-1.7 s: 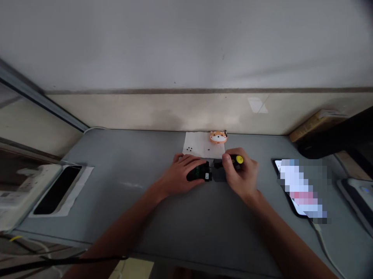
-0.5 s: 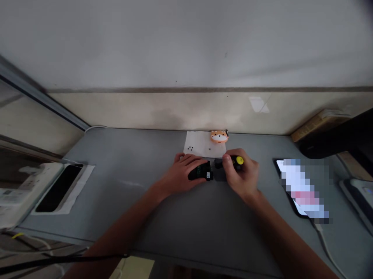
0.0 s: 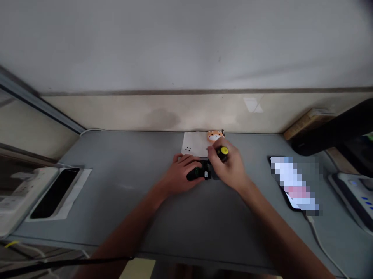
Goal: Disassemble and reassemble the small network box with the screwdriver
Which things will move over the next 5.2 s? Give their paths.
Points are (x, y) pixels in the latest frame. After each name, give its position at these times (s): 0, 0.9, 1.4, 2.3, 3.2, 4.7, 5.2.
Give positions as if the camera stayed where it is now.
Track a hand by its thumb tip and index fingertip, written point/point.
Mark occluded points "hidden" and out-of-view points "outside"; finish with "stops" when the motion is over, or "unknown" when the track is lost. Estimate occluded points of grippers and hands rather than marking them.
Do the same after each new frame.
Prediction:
black and yellow screwdriver: (220, 155) (215, 148) (216, 150) (220, 153) (212, 152) (214, 154) (216, 153)
right hand: (208, 147)/(215, 156) (223, 132)/(213, 140) (228, 134)/(216, 144) (218, 141)/(223, 149) (224, 136)/(218, 145) (222, 141)/(220, 148) (221, 140)/(221, 147)

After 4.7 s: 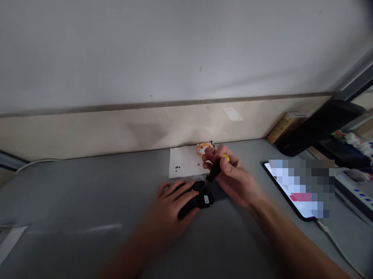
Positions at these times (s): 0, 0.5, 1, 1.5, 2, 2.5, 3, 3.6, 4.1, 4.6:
black and yellow screwdriver: (214, 172) (215, 171) (215, 172) (217, 171) (220, 170) (222, 154) (219, 154) (209, 159) (206, 166) (205, 166)
left hand: (193, 204)/(198, 194) (195, 204)/(199, 194) (196, 204)/(199, 195) (196, 204)/(199, 193) (196, 204)/(199, 194) (195, 204)/(199, 194) (176, 188)/(184, 179) (176, 182)/(179, 183) (175, 183)/(179, 185) (170, 182)/(178, 179)
right hand: (222, 155)/(218, 163) (220, 153)/(218, 162) (222, 150)/(221, 163) (220, 153)/(222, 163) (215, 161)/(220, 163) (226, 147)/(223, 149) (226, 144)/(222, 148) (216, 148)/(209, 156) (213, 154)/(210, 157) (210, 157)/(207, 159)

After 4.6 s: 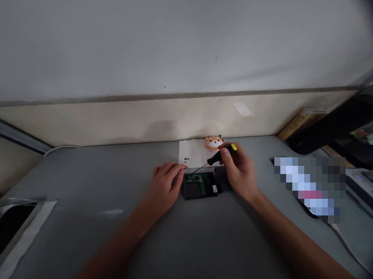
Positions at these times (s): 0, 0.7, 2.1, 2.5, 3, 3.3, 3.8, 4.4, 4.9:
black and yellow screwdriver: (216, 157) (214, 159) (203, 156) (207, 157) (209, 157) (201, 160) (208, 159) stops
left hand: (181, 171)/(188, 169) (186, 175)/(192, 179) (187, 177)/(193, 177) stops
right hand: (222, 148)/(217, 151) (216, 151)/(214, 153) (216, 135)/(200, 143) (219, 134)/(205, 142) (225, 132)/(205, 144) (204, 146)/(209, 149) (209, 141)/(213, 149) (207, 143)/(212, 153) (204, 144)/(210, 152)

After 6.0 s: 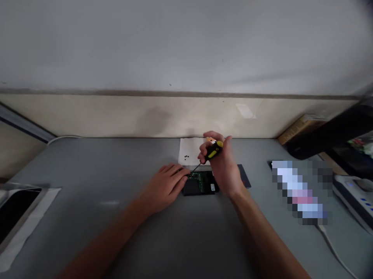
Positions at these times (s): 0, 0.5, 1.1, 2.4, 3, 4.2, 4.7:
black and yellow screwdriver: (209, 155) (210, 156) (242, 182) (216, 154) (225, 155) hidden (213, 155)
dark gray vented network box cover: (244, 177) (244, 177) (229, 179) (203, 183) (201, 178) stops
left hand: (185, 176)/(191, 174) (186, 178)/(191, 176) (186, 195)/(192, 168) (192, 197)/(193, 178) (186, 177)/(189, 178) (186, 182)/(187, 184) (186, 182)/(189, 185)
right hand: (221, 135)/(209, 144) (213, 140)/(213, 142) (238, 189)/(223, 168) (224, 144)/(215, 154) (239, 138)/(228, 151) unknown

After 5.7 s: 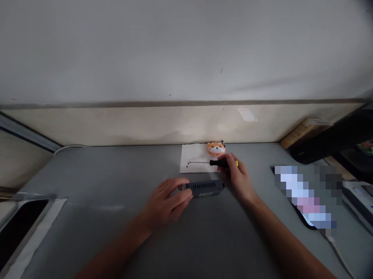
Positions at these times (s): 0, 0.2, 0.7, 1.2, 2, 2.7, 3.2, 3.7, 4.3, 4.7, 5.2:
black and yellow screwdriver: (217, 163) (219, 162) (238, 168) (237, 171) (218, 164) (228, 160) (232, 162) (238, 162) (225, 174) (222, 175) (218, 165)
network box body with green circuit board: (203, 188) (201, 188) (197, 190) (199, 190) (205, 190) (206, 195) stops
left hand: (186, 193)/(191, 196) (183, 193)/(188, 196) (189, 190)/(196, 190) (197, 190)/(204, 190) (197, 198)/(210, 194) (188, 189)/(191, 183) (193, 196)/(196, 183) (189, 194)/(194, 186) (179, 192)/(189, 188) (178, 194)/(192, 191) (178, 193)/(192, 194)
right hand: (226, 152)/(217, 162) (229, 150)/(221, 161) (248, 153)/(245, 162) (245, 154)/(244, 165) (223, 154)/(218, 162) (241, 148)/(232, 157) (244, 146)/(238, 158) (249, 150)/(245, 157) (235, 156)/(230, 167) (231, 159)/(226, 169) (225, 154)/(219, 163)

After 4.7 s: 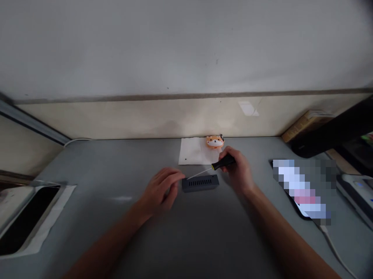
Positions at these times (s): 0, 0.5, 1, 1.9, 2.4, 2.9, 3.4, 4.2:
black and yellow screwdriver: (217, 165) (214, 156) (214, 156) (228, 162) (231, 158) (239, 153) (240, 153) (255, 205)
network box body with green circuit board: (200, 183) (200, 183) (191, 181) (189, 179) (196, 180) (197, 181) (197, 181) (202, 178)
dark gray vented network box cover: (200, 183) (200, 183) (192, 181) (191, 179) (197, 179) (197, 181) (198, 182) (202, 177)
left hand: (174, 182)/(187, 179) (174, 181)/(187, 182) (176, 182)/(187, 182) (189, 181)/(197, 176) (191, 188)/(206, 178) (179, 185)/(187, 174) (179, 186)/(187, 176) (188, 176)/(190, 167)
right hand: (226, 150)/(221, 160) (220, 145)/(215, 155) (222, 145)/(216, 154) (238, 147)/(237, 154) (243, 145)/(241, 149) (252, 141)/(250, 147) (253, 142)/(252, 147) (249, 191)/(260, 214)

